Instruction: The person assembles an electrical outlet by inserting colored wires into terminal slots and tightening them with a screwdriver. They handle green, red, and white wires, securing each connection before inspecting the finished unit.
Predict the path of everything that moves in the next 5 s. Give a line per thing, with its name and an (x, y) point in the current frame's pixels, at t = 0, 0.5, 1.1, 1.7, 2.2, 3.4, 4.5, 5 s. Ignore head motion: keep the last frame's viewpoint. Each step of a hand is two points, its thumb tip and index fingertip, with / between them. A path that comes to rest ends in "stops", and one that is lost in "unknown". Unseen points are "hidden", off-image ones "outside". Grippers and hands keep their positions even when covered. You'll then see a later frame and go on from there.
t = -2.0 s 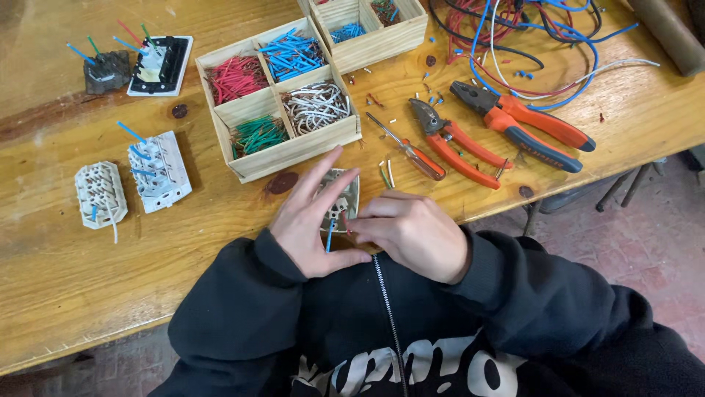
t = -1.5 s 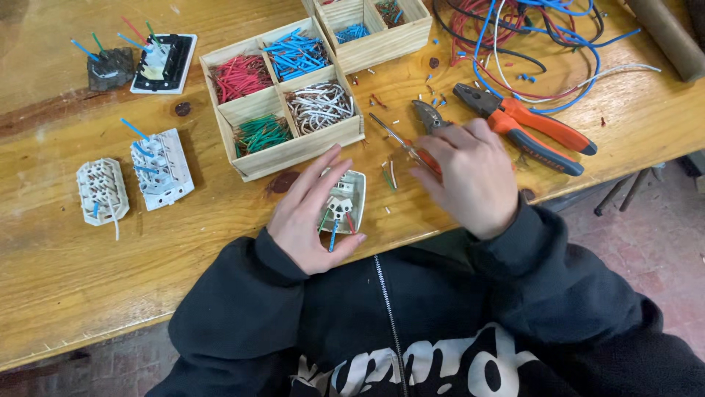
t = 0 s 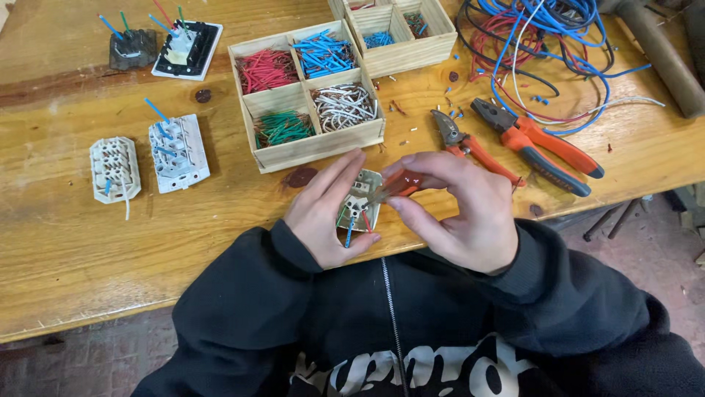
orange-handled screwdriver: (394, 187) (384, 190) (364, 183) (361, 185) (365, 176) (367, 187) (379, 169) (376, 159)
right hand: (392, 201)/(406, 165) (375, 203)/(378, 172) (380, 188)/(365, 165) (369, 188)/(371, 173) (356, 190)/(376, 168) (364, 200)/(366, 168) (381, 181)/(380, 147) (365, 171)/(379, 151)

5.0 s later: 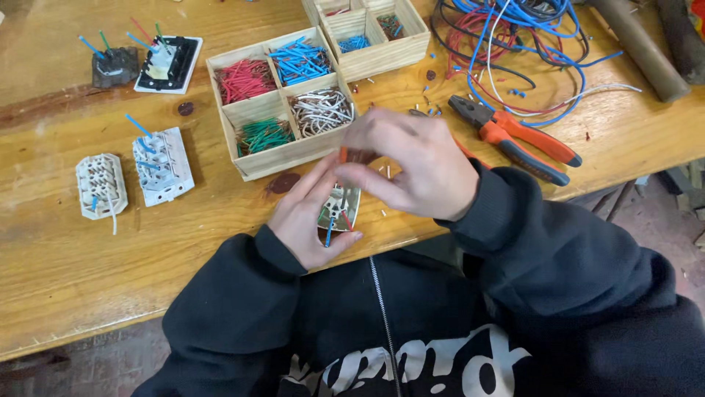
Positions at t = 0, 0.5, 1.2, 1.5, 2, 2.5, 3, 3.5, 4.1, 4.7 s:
orange-handled screwdriver: (343, 161) (337, 180) (341, 175) (342, 178) (335, 176) stops
right hand: (337, 173)/(349, 152) (327, 194)/(328, 166) (340, 189)/(336, 158) (345, 190)/(341, 158) (342, 189)/(334, 155) (336, 191)/(329, 158) (339, 194)/(324, 159) (339, 187)/(320, 149) (348, 176)/(325, 148) (330, 183)/(316, 159)

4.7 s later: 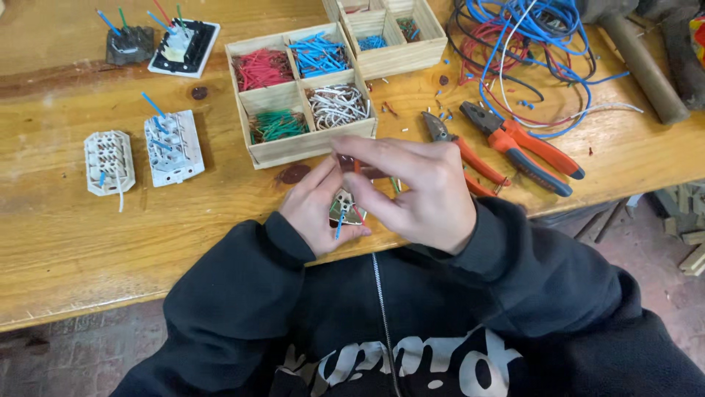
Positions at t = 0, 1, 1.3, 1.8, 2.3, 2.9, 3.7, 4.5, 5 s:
white outlet housing with wires: (348, 204) (347, 195) (342, 185) (338, 176) (340, 174) (341, 174) (338, 171) (352, 184) (360, 177)
orange-handled screwdriver: (355, 169) (408, 153) (493, 131) hidden hidden (463, 190) (516, 170) (448, 133) (440, 117)
short red wire: (359, 216) (355, 215) (353, 203) (349, 191) (351, 188) (351, 187) (352, 178) (369, 197) (375, 188)
left hand: (373, 231)/(357, 160) (368, 231)/(347, 146) (371, 214)/(347, 147) (347, 187)/(337, 135) (346, 183)/(336, 135) (327, 184)/(349, 143) (332, 180)/(326, 145) (376, 204)/(348, 146) (383, 197)/(360, 138)
right hand: (350, 173)/(340, 147) (383, 147)/(389, 111) (463, 152)/(513, 135) (406, 224)/(406, 223) (409, 216)/(409, 224) (393, 202)/(386, 195) (418, 202)/(406, 185) (396, 191)/(404, 185) (413, 180)/(416, 181)

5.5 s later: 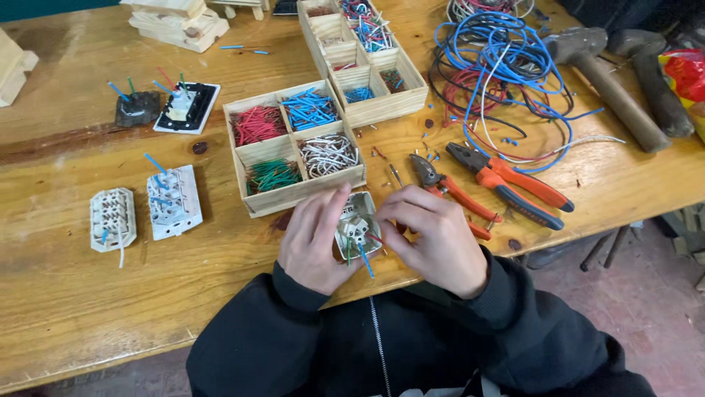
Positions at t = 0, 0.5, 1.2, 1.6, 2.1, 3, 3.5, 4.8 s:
white outlet housing with wires: (357, 226) (361, 232) (363, 236) (359, 236) (362, 238) (362, 241) (349, 224) (340, 218)
short green-yellow wire: (379, 219) (368, 212) hidden hidden hidden hidden (382, 209) (375, 233)
left hand: (382, 242)/(351, 186) (385, 249)/(359, 192) (375, 245)/(363, 192) (377, 244)/(363, 193) (380, 248)/(368, 197) (379, 246)/(366, 194) (375, 247)/(339, 185) (355, 246)/(362, 251)
right hand: (380, 220)/(373, 225) (375, 217)/(367, 220) (370, 218)/(366, 221) (369, 222)/(363, 235) (372, 217)/(365, 226) (368, 220)/(365, 220) (379, 213)/(378, 206) (368, 250)/(369, 215)

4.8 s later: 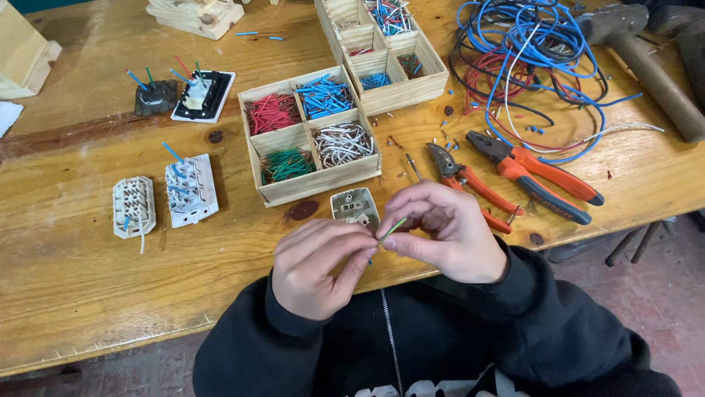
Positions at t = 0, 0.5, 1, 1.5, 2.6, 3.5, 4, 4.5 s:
white outlet housing with wires: (355, 212) (355, 212) (355, 212) (355, 212) (377, 229) stops
short green-yellow wire: (392, 229) (391, 231) (394, 232) (397, 214) (378, 207) (372, 212) stops
short red wire: hidden hidden hidden (378, 231) (395, 239) hidden hidden hidden
left hand: (371, 241)/(378, 246) (375, 246)/(381, 249) (377, 245)/(384, 249) (379, 275)/(347, 195) (385, 242)/(371, 189) (387, 241)/(367, 184) (387, 237)/(370, 186) (386, 232)/(371, 190)
right hand: (384, 245)/(385, 209) (385, 247)/(388, 214) (390, 247)/(389, 211) (398, 222)/(396, 195) (385, 212)/(386, 200) (382, 213)/(375, 219) (379, 215)/(375, 229) (378, 218)/(374, 228)

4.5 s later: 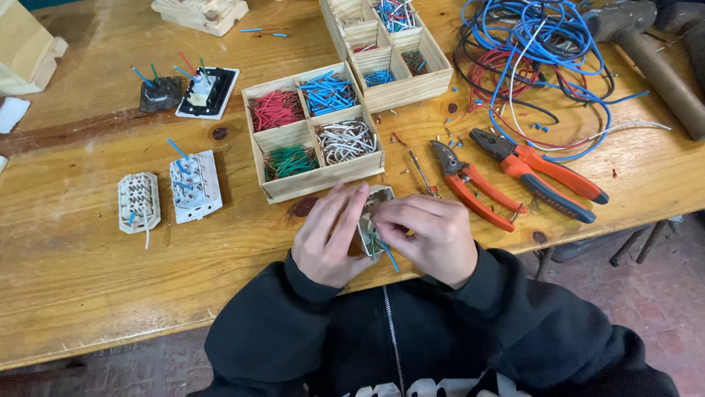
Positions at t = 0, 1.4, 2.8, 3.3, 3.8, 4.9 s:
white outlet housing with wires: (374, 223) (362, 213) (358, 204) (358, 204) (358, 204) (360, 214)
short green-yellow wire: (371, 207) (355, 197) stops
short white wire: hidden (398, 215) (379, 233) (367, 228) (362, 226) (396, 194)
left hand: (386, 229)/(372, 186) (361, 249)/(351, 178) (366, 231)/(365, 230) (355, 223)/(357, 222) (350, 213)/(355, 216) (355, 249)/(352, 196)
right hand: (379, 214)/(375, 224) (408, 217)/(407, 214) (388, 235)/(376, 235) (378, 238)/(364, 228) (374, 241)/(367, 251) (395, 197)/(394, 190)

